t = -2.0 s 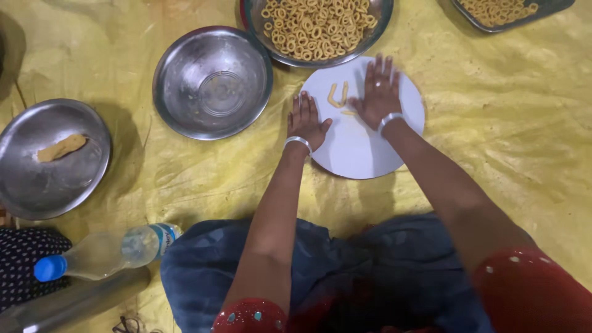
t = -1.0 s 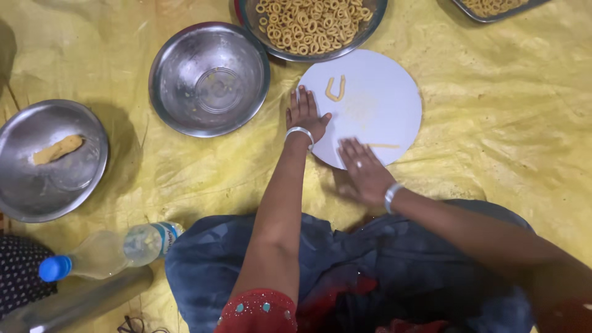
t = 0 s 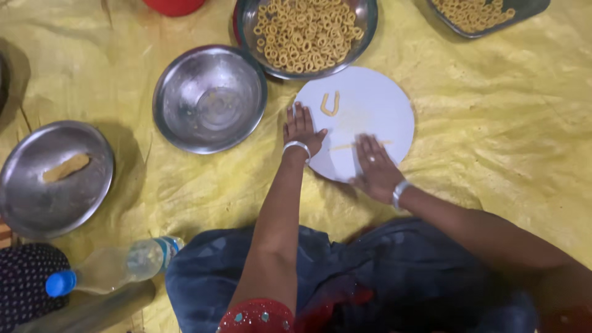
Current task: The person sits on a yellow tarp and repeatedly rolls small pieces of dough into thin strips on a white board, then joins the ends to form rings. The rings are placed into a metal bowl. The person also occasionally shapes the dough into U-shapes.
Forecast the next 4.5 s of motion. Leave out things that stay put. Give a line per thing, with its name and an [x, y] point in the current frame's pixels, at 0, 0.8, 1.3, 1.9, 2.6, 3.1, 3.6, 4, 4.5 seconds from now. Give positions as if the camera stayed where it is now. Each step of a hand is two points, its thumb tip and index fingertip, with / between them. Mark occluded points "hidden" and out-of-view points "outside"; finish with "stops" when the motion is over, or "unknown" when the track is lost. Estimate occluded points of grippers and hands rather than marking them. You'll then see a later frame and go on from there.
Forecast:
thin dough strip: [357, 145] [361, 148] [358, 136] [356, 122] [358, 126] [356, 123] [361, 132] [358, 147] [356, 146]
right hand: [350, 178]/[360, 139] [359, 182]/[371, 144] [355, 156]/[367, 122] [347, 130]/[366, 97] [335, 149]/[352, 113] [332, 141]/[349, 105] [322, 156]/[337, 121] [321, 185]/[331, 147] [317, 185]/[326, 149]

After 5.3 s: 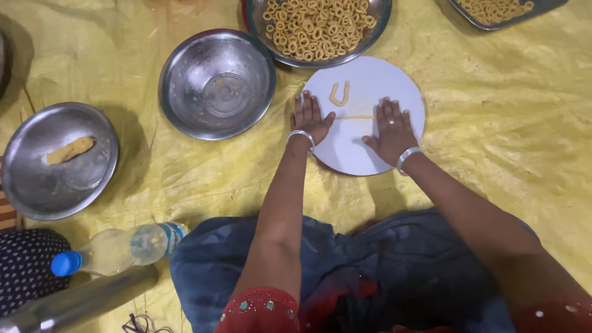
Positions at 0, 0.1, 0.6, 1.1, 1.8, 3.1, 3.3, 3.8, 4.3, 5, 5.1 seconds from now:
thin dough strip: [368, 117] [367, 121] [368, 118] [370, 113] [363, 130] [362, 132] [364, 122] [356, 120] [353, 134] [354, 119] [356, 117]
left hand: [333, 114]/[313, 96] [334, 113]/[312, 95] [335, 113]/[313, 94] [335, 114]/[313, 93] [335, 114]/[313, 95] [312, 120]/[305, 125] [311, 111]/[305, 130] [300, 97]/[298, 110] stops
right hand: [363, 140]/[380, 106] [363, 152]/[381, 115] [366, 145]/[384, 109] [373, 137]/[389, 101] [352, 168]/[366, 129] [324, 171]/[339, 129] [318, 150]/[333, 115] [308, 145]/[317, 109] [349, 166]/[370, 131] [360, 139]/[374, 107] [365, 139]/[383, 106]

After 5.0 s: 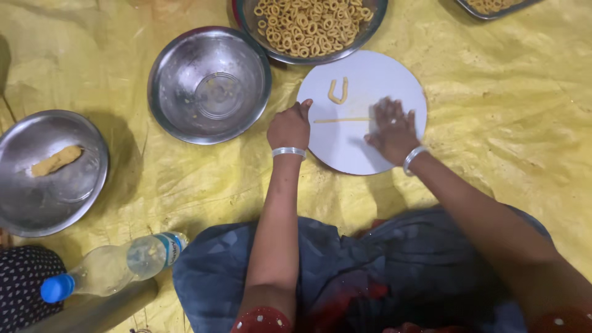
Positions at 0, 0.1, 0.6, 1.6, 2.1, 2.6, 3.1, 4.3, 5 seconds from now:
left hand: [307, 100]/[302, 115] [307, 100]/[302, 115] [307, 99]/[302, 112] [309, 99]/[304, 114] [309, 98]/[306, 112] [309, 99]/[306, 114] [308, 97]/[305, 110] [364, 118]/[365, 114] [366, 115]/[368, 120]
right hand: [368, 140]/[381, 106] [373, 141]/[392, 106] [379, 134]/[391, 100] [335, 131]/[355, 97] [325, 153]/[335, 116] [312, 167]/[316, 127] [310, 165]/[317, 127] [392, 123]/[389, 118] [380, 122]/[379, 113]

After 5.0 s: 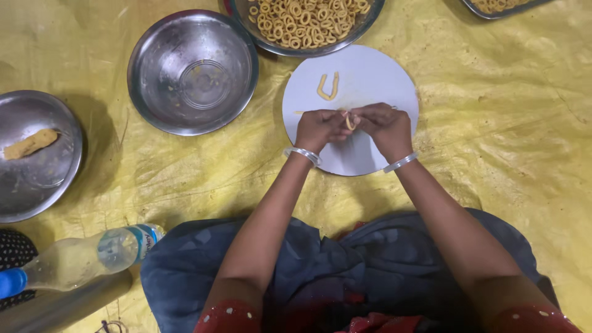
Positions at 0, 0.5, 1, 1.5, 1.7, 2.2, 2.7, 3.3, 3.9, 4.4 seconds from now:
thin dough strip: [340, 112] [342, 117] [310, 115] [306, 116] [308, 116] [343, 123] [334, 128] [337, 116] [340, 110] [334, 112]
small dough ring: [352, 122] [348, 126] [352, 139] [351, 140] [348, 143] [349, 137] hidden hidden hidden hidden
left hand: [343, 112]/[346, 118] [346, 120]/[346, 123] [348, 133]/[350, 136] [349, 135]/[346, 140] [347, 137]/[350, 140] [348, 136]/[349, 138] [325, 25]/[319, 25] [333, 113]/[337, 111] [346, 114]/[348, 120] [348, 123]/[347, 127]
right hand: [356, 121]/[356, 111] [353, 126]/[356, 113] [358, 128]/[354, 119] [354, 134]/[345, 128] [353, 135]/[348, 130] [357, 121]/[355, 115] [356, 124]/[354, 118] [355, 117]/[354, 108] [354, 119]/[355, 112] [352, 125]/[351, 119]

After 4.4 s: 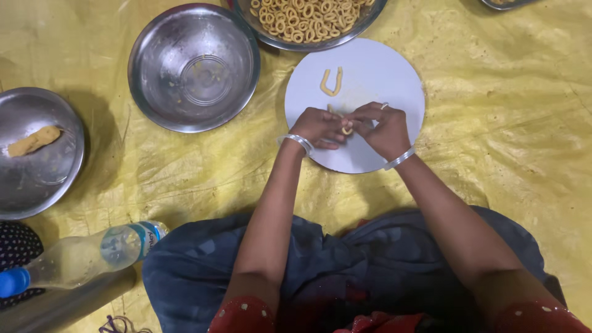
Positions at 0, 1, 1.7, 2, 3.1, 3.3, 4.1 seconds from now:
thin dough strip: [331, 109] [360, 117] [349, 113] [341, 113] [347, 113] [356, 121] [372, 110]
small dough ring: hidden hidden hidden hidden [348, 124] [351, 137] [348, 126]
left hand: [346, 120]/[345, 125] [324, 82]/[314, 78] [338, 124]/[340, 127] [332, 113]/[332, 110] [345, 121]/[336, 99] [347, 133]/[338, 107] [344, 121]/[341, 105]
right hand: [349, 123]/[349, 117] [364, 109]/[362, 105] [352, 106]/[356, 96] [352, 109]/[353, 100] [351, 121]/[353, 112] [357, 124]/[348, 111] [369, 108]/[366, 109]

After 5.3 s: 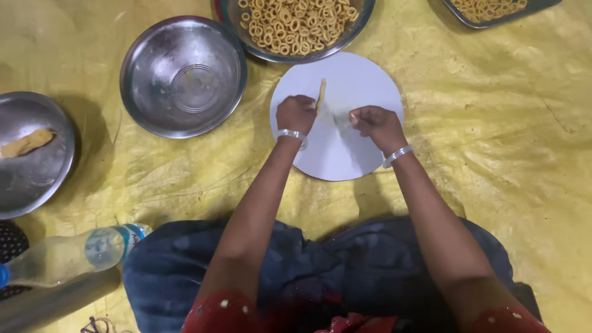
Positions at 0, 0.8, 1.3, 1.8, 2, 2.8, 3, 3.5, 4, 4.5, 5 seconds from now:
thicker dough strip: [320, 98] [335, 126] [327, 125] [340, 134] [344, 120] [328, 137] [324, 144] [331, 151] [327, 130] [319, 113] [323, 123]
left hand: [310, 108]/[315, 101] [318, 131]/[317, 124] [296, 144]/[272, 103] [283, 132]/[272, 106] [282, 135]/[270, 107] stops
right hand: [351, 122]/[352, 117] [358, 125]/[356, 119] [344, 126]/[334, 118] [308, 136]/[331, 103] [309, 98]/[337, 65] [322, 124]/[344, 87] [314, 133]/[340, 93] [306, 155]/[335, 115] [329, 131]/[343, 93] [316, 96]/[343, 58] [317, 113]/[341, 76]

